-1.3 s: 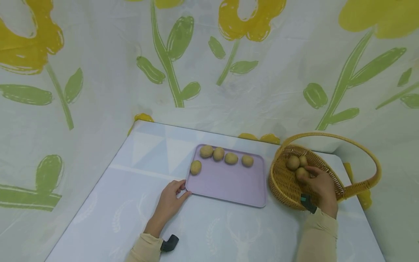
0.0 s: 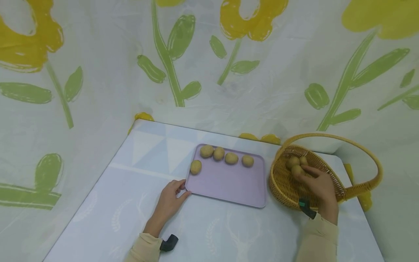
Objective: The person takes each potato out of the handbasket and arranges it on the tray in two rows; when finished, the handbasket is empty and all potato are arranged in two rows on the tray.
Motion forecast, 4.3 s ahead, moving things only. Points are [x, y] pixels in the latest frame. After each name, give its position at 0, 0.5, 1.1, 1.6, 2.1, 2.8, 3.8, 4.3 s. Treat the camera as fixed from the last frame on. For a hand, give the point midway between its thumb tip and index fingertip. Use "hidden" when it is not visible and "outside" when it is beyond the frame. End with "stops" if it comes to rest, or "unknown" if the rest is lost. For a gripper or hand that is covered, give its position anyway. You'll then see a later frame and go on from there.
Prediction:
round yellow potato: [297, 172] [294, 165] [290, 162] [276, 161] [245, 163] [219, 166] [211, 164] [210, 167]
right hand: [300, 171] [297, 165] [292, 162] [276, 160] [243, 163] [217, 167] [208, 164] [207, 166]

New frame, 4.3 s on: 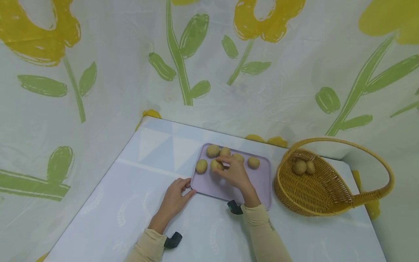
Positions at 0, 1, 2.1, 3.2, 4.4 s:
right hand: [213, 166] [211, 168] [215, 166] [274, 173] [305, 168]

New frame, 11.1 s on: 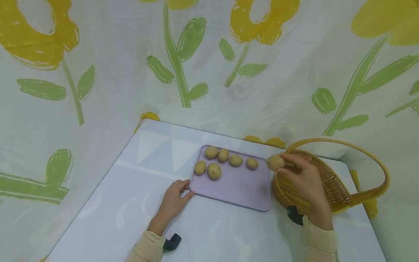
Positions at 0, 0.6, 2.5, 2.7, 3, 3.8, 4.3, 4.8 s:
round brownish potato: [276, 162] [250, 163] [229, 173] stops
right hand: [279, 164] [252, 164] [231, 171] [232, 171] [233, 172] [235, 172] [249, 171] [279, 170]

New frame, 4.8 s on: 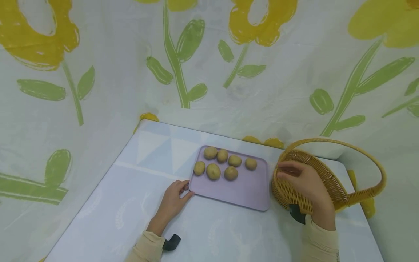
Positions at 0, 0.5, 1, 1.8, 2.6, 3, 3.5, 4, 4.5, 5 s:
right hand: [278, 170] [299, 169] [308, 168] [306, 166] [306, 166] [305, 167] [304, 168] stops

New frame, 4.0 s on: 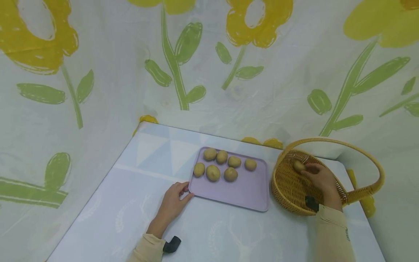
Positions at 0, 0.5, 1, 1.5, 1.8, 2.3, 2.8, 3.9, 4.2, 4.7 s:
oblong yellow potato: [299, 167] [299, 167] [299, 167] [299, 167] [300, 166] [303, 163] [306, 160] [297, 160] [288, 161] [272, 163]
right hand: [304, 169] [302, 170] [302, 170] [303, 167] [304, 166] [308, 162] [313, 161] [304, 162] [294, 162] [276, 164]

